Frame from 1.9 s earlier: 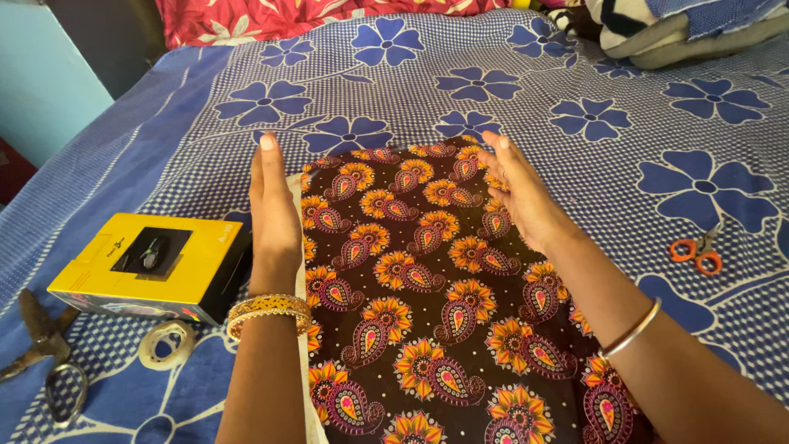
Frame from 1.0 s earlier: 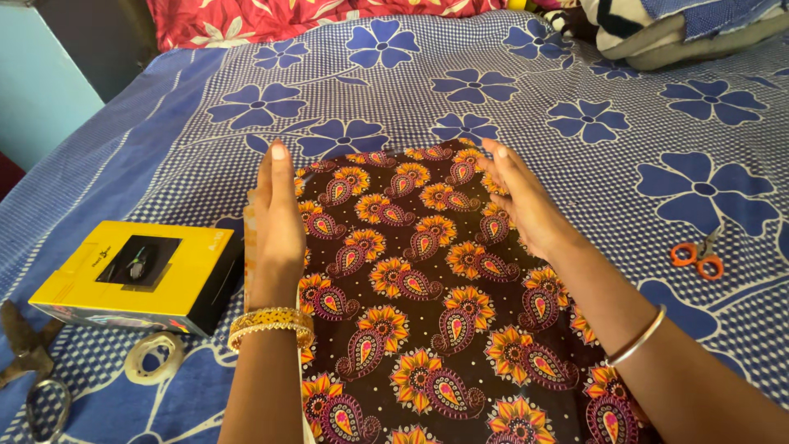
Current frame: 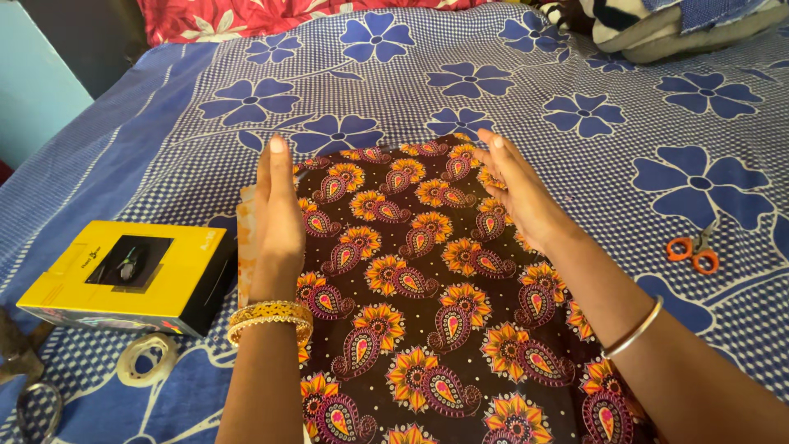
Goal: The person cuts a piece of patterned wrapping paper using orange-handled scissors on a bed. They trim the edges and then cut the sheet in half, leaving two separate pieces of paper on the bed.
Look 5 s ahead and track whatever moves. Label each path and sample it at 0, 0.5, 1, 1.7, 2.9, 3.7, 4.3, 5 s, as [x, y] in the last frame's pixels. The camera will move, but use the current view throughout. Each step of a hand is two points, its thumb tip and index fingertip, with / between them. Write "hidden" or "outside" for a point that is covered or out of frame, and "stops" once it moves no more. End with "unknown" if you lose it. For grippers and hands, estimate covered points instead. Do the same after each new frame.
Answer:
brown paisley wrapping paper: [417, 280] [417, 280] [417, 280] [403, 257] [380, 219] [379, 222] [379, 222] [347, 210]
small orange-handled scissors: [697, 249] [697, 249] [697, 249] [697, 249] hidden [647, 215] [582, 207] [571, 161]
left hand: [275, 142]/[269, 136] [270, 147]/[270, 148] [345, 187]/[319, 190] [381, 231]/[334, 198] [390, 212]/[339, 186] [395, 218]/[338, 187] [447, 214]/[381, 168] [505, 239]/[450, 183]
right hand: [500, 139]/[480, 132] [501, 144]/[480, 140] [448, 226]/[462, 196] [442, 218]/[440, 179] [568, 189]/[599, 160] [649, 231]/[659, 222] [573, 223]/[607, 222] [578, 172]/[581, 169]

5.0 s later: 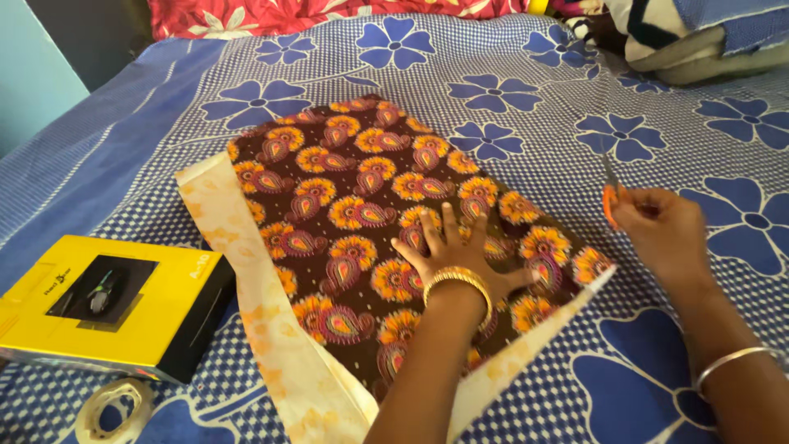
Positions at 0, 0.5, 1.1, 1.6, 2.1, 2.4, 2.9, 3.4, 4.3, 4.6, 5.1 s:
brown paisley wrapping paper: [364, 234] [352, 207] [345, 210] [345, 212] [320, 204] [321, 207] [320, 207] [325, 214] [323, 219] [322, 219] [350, 237]
small orange-handled scissors: [613, 192] [506, 216] [484, 223] [531, 240] [575, 247] [574, 247] [576, 248] [580, 247] [557, 214] [554, 213] [546, 220]
left hand: [539, 277]/[477, 209] [500, 258]/[451, 192] [465, 229]/[435, 196] [522, 245]/[481, 192] [528, 244]/[478, 197] [524, 249]/[475, 199] [519, 249]/[477, 198] [529, 261]/[482, 221] [464, 198]/[408, 145] [484, 230]/[447, 181] [481, 268]/[418, 221]
right hand: [615, 203]/[618, 199] [514, 235]/[522, 227] [500, 241]/[507, 234] [540, 256]/[552, 247] [574, 265]/[597, 267] [567, 266]/[604, 268] [569, 269]/[611, 271] [569, 267]/[608, 268] [547, 231]/[581, 233] [547, 231]/[574, 232] [537, 239]/[562, 243]

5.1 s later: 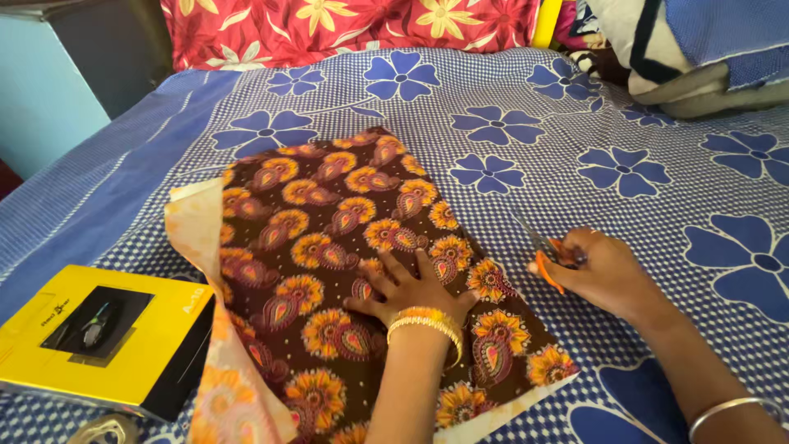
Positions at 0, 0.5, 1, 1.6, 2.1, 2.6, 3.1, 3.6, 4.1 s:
brown paisley wrapping paper: [348, 265] [386, 249] [360, 243] [340, 224] [323, 199] [313, 187] [306, 183] stops
small orange-handled scissors: [544, 250] [547, 235] [548, 220] [539, 228] [526, 237] [509, 207] [538, 206] [519, 217] [495, 238]
left hand: [478, 298]/[416, 248] [497, 345]/[470, 260] [477, 262]/[423, 223] [468, 286]/[413, 238] [442, 250]/[398, 216] [441, 245]/[401, 214] [285, 213]/[306, 196] [401, 221]/[384, 206] [437, 254]/[426, 218]
right hand: [536, 269]/[561, 272] [542, 255]/[556, 250] [541, 217]/[525, 235] [535, 228]/[525, 248] [523, 242]/[530, 266] [496, 217]/[513, 237] [534, 203]/[529, 231] [511, 219]/[520, 238] [493, 254]/[512, 259]

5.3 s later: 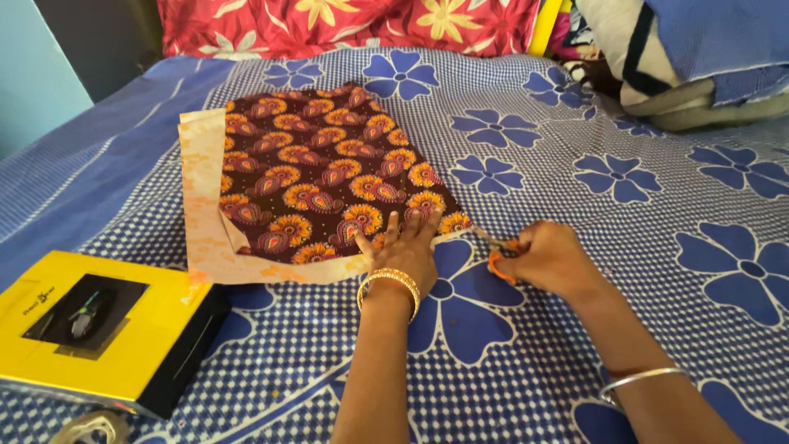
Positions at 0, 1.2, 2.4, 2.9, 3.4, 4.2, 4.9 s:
small orange-handled scissors: [497, 248] [499, 246] [498, 249] [499, 243] [496, 241] [479, 234] [489, 237]
left hand: [422, 252]/[435, 211] [431, 239]/[422, 217] [429, 237]/[420, 229] [430, 247]/[426, 235] [429, 260]/[450, 230] [445, 252]/[451, 232] [462, 233]/[458, 191]
right hand: [497, 268]/[513, 269] [495, 267]/[514, 271] [497, 274]/[522, 271] [495, 266]/[519, 264] [488, 257]/[522, 264] [473, 250]/[512, 248] [482, 249]/[507, 258]

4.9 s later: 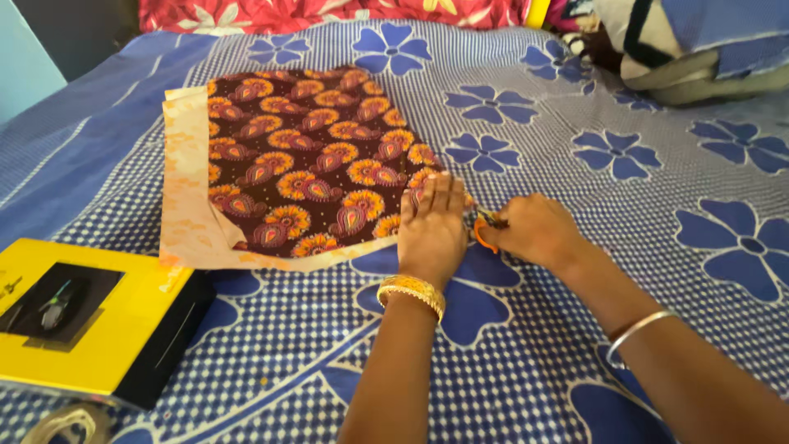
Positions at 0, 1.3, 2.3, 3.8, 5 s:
brown paisley wrapping paper: [300, 160] [299, 163] [305, 174] [300, 183] [376, 219]
small orange-handled scissors: [485, 220] [475, 221] [488, 236] [534, 190] [414, 206]
left hand: [456, 215]/[452, 171] [460, 237]/[451, 202] [460, 235]/[446, 194] [481, 273]/[459, 224] [383, 260]/[348, 218]
right hand: [477, 232]/[503, 241] [472, 234]/[505, 238] [482, 246]/[520, 256] [510, 193]/[536, 217] [404, 249]/[446, 211]

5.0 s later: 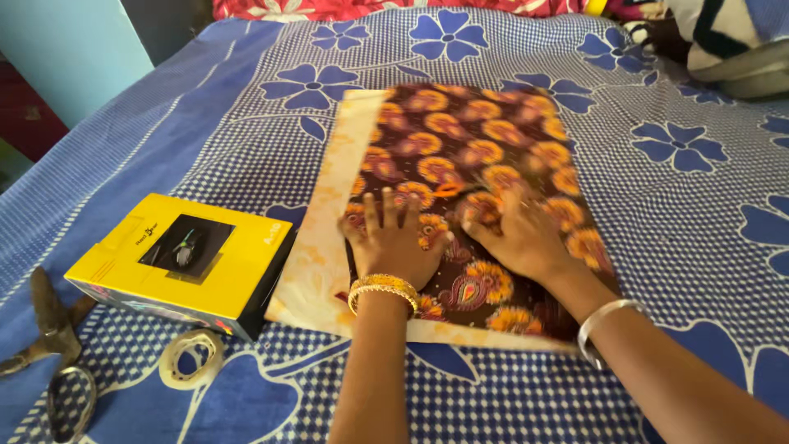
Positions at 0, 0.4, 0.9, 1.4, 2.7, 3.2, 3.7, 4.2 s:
brown paisley wrapping paper: [444, 197] [489, 223] [499, 223] [501, 205] [486, 197] stops
small orange-handled scissors: [475, 189] [470, 182] [588, 175] [475, 188] [633, 189] stops
left hand: [444, 238]/[410, 197] [432, 241]/[402, 199] [427, 224]/[390, 191] [430, 215]/[389, 177] [433, 212]/[396, 185] [498, 253]/[448, 211] [407, 256]/[361, 213] [491, 237]/[451, 191]
right hand: [463, 229]/[505, 195] [473, 232]/[503, 203] [579, 200]/[621, 195] [457, 222]/[492, 194] [611, 223]/[665, 217] [619, 222]/[655, 225] [628, 221]/[649, 226] [639, 220]/[651, 224]

